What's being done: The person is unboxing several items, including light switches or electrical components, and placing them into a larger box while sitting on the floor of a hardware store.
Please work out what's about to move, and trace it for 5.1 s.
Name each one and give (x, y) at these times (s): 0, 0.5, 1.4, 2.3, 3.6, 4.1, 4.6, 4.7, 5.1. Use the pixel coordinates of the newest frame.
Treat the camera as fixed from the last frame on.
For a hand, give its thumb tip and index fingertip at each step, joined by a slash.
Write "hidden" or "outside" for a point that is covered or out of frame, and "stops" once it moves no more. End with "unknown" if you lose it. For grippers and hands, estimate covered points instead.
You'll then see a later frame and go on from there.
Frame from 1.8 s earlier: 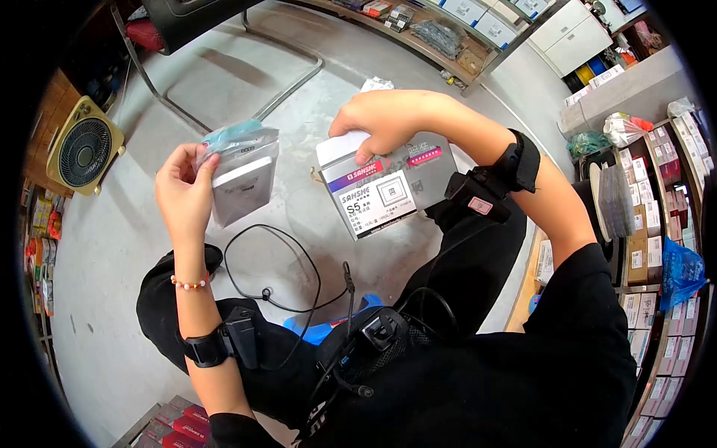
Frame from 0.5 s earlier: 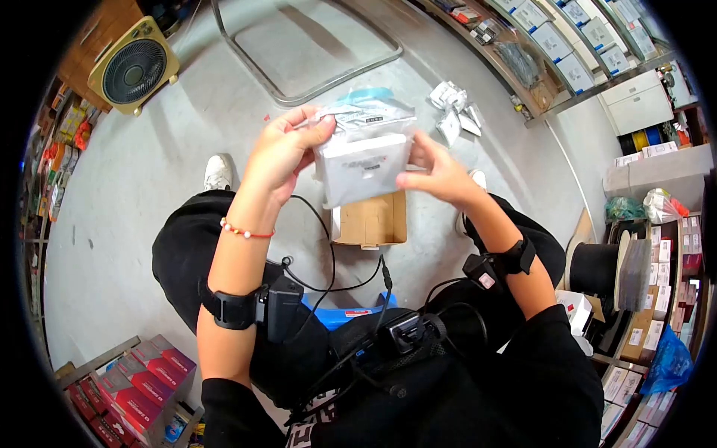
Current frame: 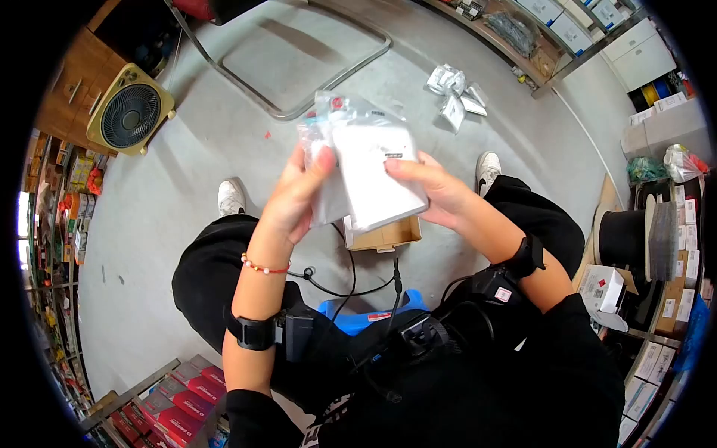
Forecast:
white switch in blue-topped bag: (323, 179) (337, 146) (332, 154) (338, 116) (383, 169) (383, 178) (378, 180) (377, 181) (379, 188)
white switch in clear bag: (378, 170) (468, 85) (454, 93) (370, 163) (393, 194) (390, 206) (388, 209) stops
left hand: (333, 149)/(342, 134) (340, 175)/(336, 137) (292, 133)/(321, 126) (380, 201)/(364, 140) (386, 213)/(384, 155) (373, 200)/(361, 186) (368, 203)/(360, 194) (369, 206)/(362, 198) (358, 200)/(360, 195)
right hand: (386, 163)/(365, 151) (494, 85)/(440, 71) (470, 91)/(433, 79) (375, 194)/(393, 121) (414, 189)/(425, 175) (403, 194)/(413, 181) (397, 200)/(408, 189) (396, 202)/(405, 190) (394, 202)/(402, 190)

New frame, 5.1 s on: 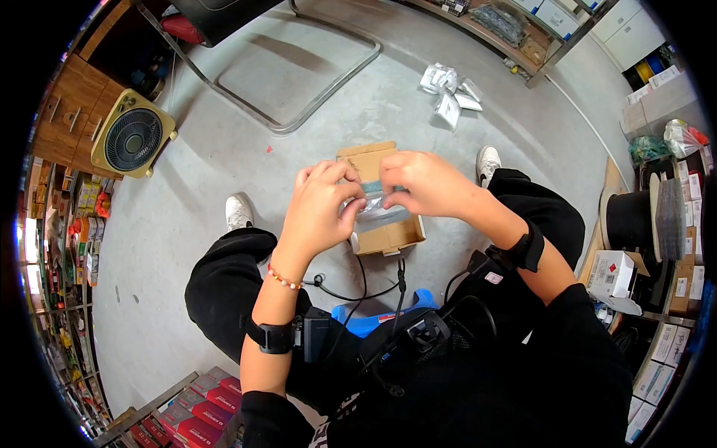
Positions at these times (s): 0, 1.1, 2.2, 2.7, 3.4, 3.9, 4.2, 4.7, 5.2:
white switch in blue-topped bag: (374, 193) (372, 209) (374, 222) (357, 164) (356, 157) (351, 147) (363, 211) (336, 157) (353, 289)
white switch in clear bag: (381, 213) (378, 228) (374, 244) (356, 169) (354, 161) (347, 152) (358, 230) (334, 162) (348, 199)
left hand: (355, 205)/(356, 201) (355, 204)/(350, 200) (350, 204)/(346, 202) (356, 209)/(351, 205) (346, 197)/(344, 194) (341, 188)/(337, 187) (340, 193)/(336, 192) (335, 184)/(335, 184) (352, 208)/(349, 204)
right hand: (390, 205)/(396, 192) (385, 197)/(383, 190) (380, 204)/(380, 199) (384, 207)/(383, 200) (377, 195)/(380, 191) (373, 180)/(376, 177) (368, 193)/(371, 189) (363, 185)/(363, 170) (368, 209)/(366, 208)

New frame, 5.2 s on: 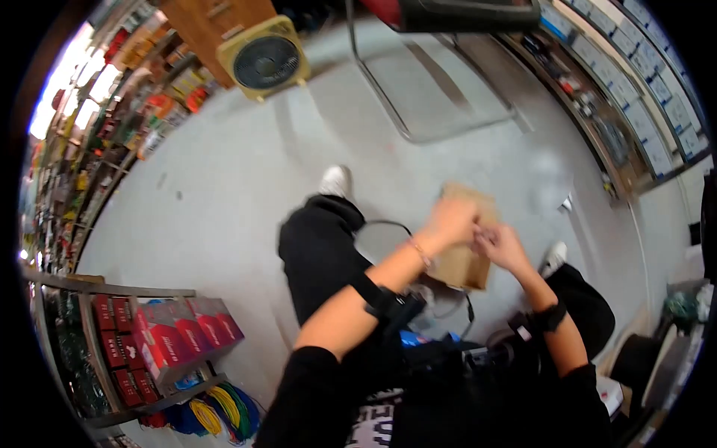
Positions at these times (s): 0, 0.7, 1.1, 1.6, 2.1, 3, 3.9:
white switch in blue-topped bag: (422, 298) (422, 298) (422, 298) (422, 298) (417, 297) (499, 223) (511, 192)
white switch in clear bag: (458, 225) (439, 255) (435, 256) (433, 251) stops
left hand: (472, 232)/(470, 227) (447, 210)/(446, 207) (434, 211)/(431, 209) (435, 214)/(432, 210) (436, 215)/(430, 211) (493, 216)/(474, 205) (498, 195)/(490, 200)
right hand: (477, 239)/(474, 238) (455, 253)/(454, 252) (446, 249)/(445, 235) (442, 233)/(448, 230) (421, 315)/(418, 302) (550, 234)/(521, 227) (520, 227)/(507, 242)

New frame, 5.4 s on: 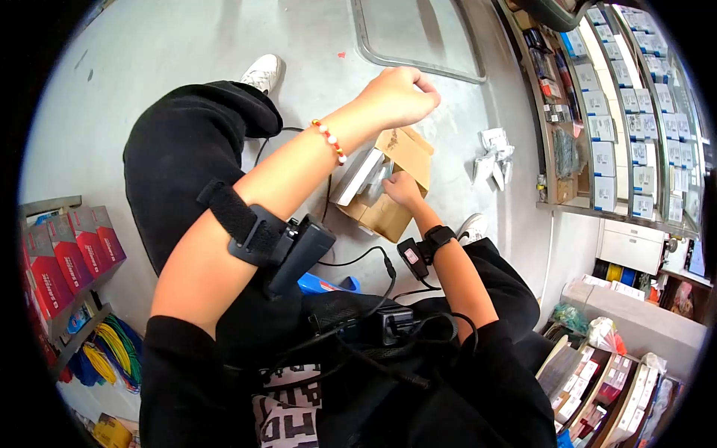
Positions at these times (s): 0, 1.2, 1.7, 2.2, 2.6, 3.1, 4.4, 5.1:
white switch in clear bag: (483, 169) (483, 169) (489, 163) (491, 161) (552, 138) (471, 166) (443, 164) (432, 169)
left hand: (440, 100)/(428, 99) (416, 143)/(420, 132) (411, 147)/(413, 139) (438, 155)/(442, 146) (475, 168)/(487, 165) (475, 168)/(481, 166) (441, 152)/(451, 154) (442, 152)/(454, 156)
right hand: (383, 181)/(388, 188) (486, 196)/(497, 179) (467, 170)/(482, 158) (529, 171)/(510, 164) (605, 177)/(569, 150) (537, 177)/(493, 158) (486, 173)/(479, 160) (453, 188)/(456, 178)

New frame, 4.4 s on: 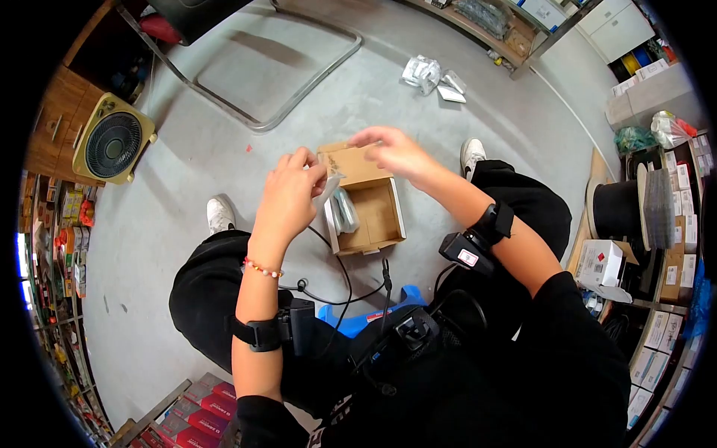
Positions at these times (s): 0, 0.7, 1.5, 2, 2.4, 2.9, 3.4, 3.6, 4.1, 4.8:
white switch in clear bag: (328, 188) (330, 197) (345, 179) (360, 173) (372, 171) (359, 180) (348, 189) (356, 197) (358, 205) (352, 217)
left hand: (310, 189)/(315, 185) (304, 195)/(309, 191) (291, 186)/(295, 181) (316, 201)/(324, 172) (331, 185)/(329, 172) (318, 175)/(316, 170) (304, 180)/(303, 174) (302, 196)/(311, 195) (309, 228)/(316, 214) (305, 187)/(302, 181)
right hand: (364, 156)/(351, 151) (366, 186)/(359, 177) (375, 162)/(378, 151) (380, 163)/(384, 153) (412, 147)/(413, 137) (408, 158)/(402, 153) (407, 180)/(396, 178) (417, 179)/(401, 181) (401, 184)/(392, 184) (390, 166)/(384, 164)

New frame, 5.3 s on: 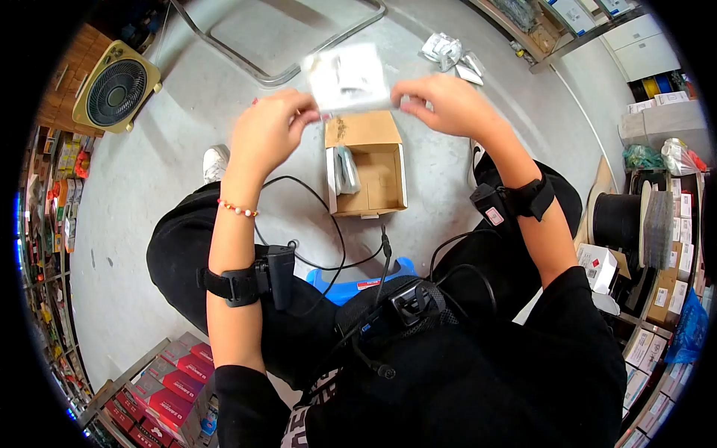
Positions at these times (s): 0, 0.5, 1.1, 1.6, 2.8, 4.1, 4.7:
white switch in clear bag: (347, 78) (353, 110) (361, 151) (368, 169) (357, 111) (358, 121) (371, 118)
left hand: (305, 110)/(305, 109) (303, 109)/(309, 108) (310, 111)/(313, 113) (315, 124)/(315, 123) (290, 122)/(312, 118) (313, 103)/(297, 97) (329, 109)/(321, 87)
right hand: (406, 106)/(402, 102) (405, 97)/(402, 93) (404, 106)/(401, 104) (408, 116)/(403, 114) (413, 108)/(404, 101) (404, 83)/(401, 75) (418, 74)/(417, 58)

